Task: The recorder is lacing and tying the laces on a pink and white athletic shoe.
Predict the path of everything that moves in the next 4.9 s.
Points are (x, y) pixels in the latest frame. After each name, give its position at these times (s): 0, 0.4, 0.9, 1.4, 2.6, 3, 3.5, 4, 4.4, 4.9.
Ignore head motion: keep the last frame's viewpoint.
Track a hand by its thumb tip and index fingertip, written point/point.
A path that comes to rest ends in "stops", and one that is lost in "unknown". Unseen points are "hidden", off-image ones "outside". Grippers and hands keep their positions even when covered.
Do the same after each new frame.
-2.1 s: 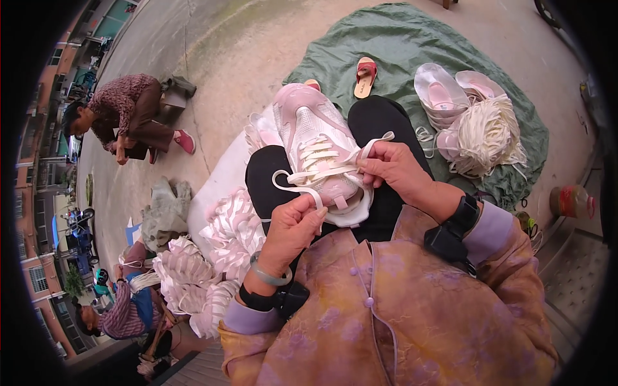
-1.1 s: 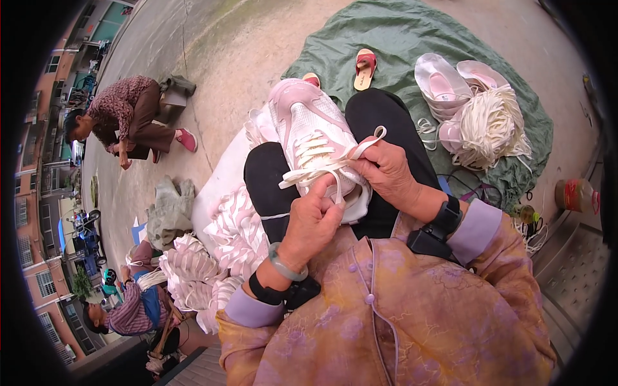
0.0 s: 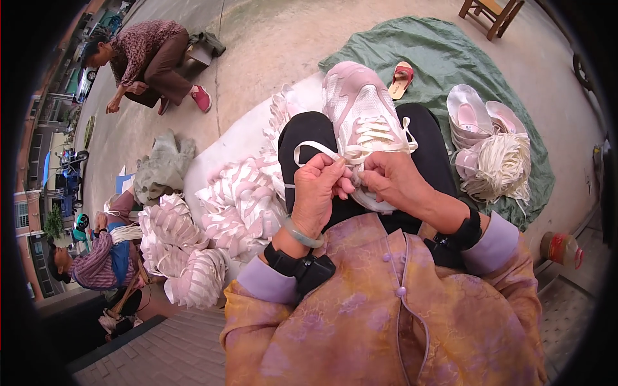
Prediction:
left hand: (339, 159)/(343, 162) (342, 156)/(345, 169) (351, 158)/(345, 168) (326, 151)/(329, 149) (383, 168)/(388, 164) (388, 169)/(394, 168) (383, 173)/(388, 178) (386, 172)/(389, 178) (312, 221)/(311, 228) (319, 216)/(317, 223)
right hand: (366, 173)/(368, 178) (369, 171)/(364, 173) (364, 171)/(359, 172) (394, 183)/(396, 188) (392, 155)/(395, 162) (398, 158)/(399, 161) (410, 164)/(411, 169) (403, 176)/(410, 177) (404, 174)/(410, 173) (406, 157)/(404, 160)

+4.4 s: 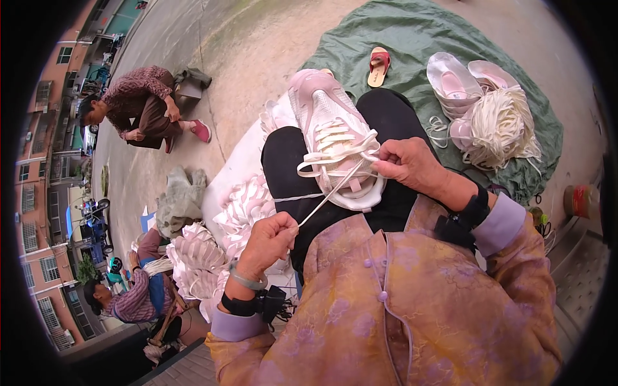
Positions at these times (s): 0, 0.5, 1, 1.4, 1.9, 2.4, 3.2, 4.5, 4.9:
strung stack of pink and white shoe uppers: (331, 135) (330, 134) (330, 132) (336, 131) (342, 120) (363, 110) (361, 112) (329, 112) (288, 94)
white shoelace: (340, 154) (340, 154) (342, 150) (359, 148) (379, 139) (395, 141) (408, 152) (406, 145) (432, 82)
left hand: (298, 228)/(297, 234) (304, 222)/(304, 228) (263, 208)/(266, 214) (269, 222)/(272, 226) (307, 197)/(307, 201) (318, 193)/(321, 197) (316, 151)/(318, 140) (259, 109)/(273, 129) (146, 70)/(189, 95)
right hand: (377, 164)/(385, 162) (373, 148)/(373, 151) (384, 131)/(380, 139) (401, 127)/(393, 130) (403, 164)/(402, 144) (408, 155)/(407, 133) (413, 168)/(419, 151) (427, 160)/(418, 145) (472, 115)/(457, 101)

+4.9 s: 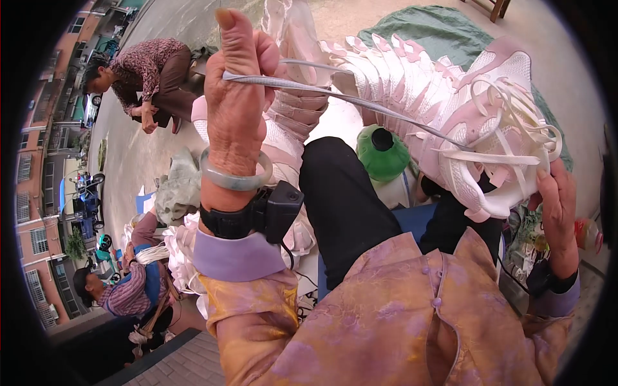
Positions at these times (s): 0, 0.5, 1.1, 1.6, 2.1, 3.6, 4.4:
strung stack of pink and white shoe uppers: (406, 106) (244, 106) (259, 149) (283, 168) (285, 174) (291, 175) (296, 179)
white shoelace: (514, 127) (300, 93) (309, 176) hidden hidden hidden hidden
left hand: (217, 14)/(262, 69) (70, 87)/(119, 86) (241, 137)/(262, 160) (328, 187)/(323, 195) (328, 208)/(329, 212) (305, 242)/(299, 230) (302, 216)/(286, 226)
right hand: (542, 169)/(529, 150) (371, 100)/(384, 114) (329, 163)/(333, 168) (318, 176)/(318, 176) (301, 187)/(309, 191) (305, 181)/(315, 180) (311, 189)/(319, 185)

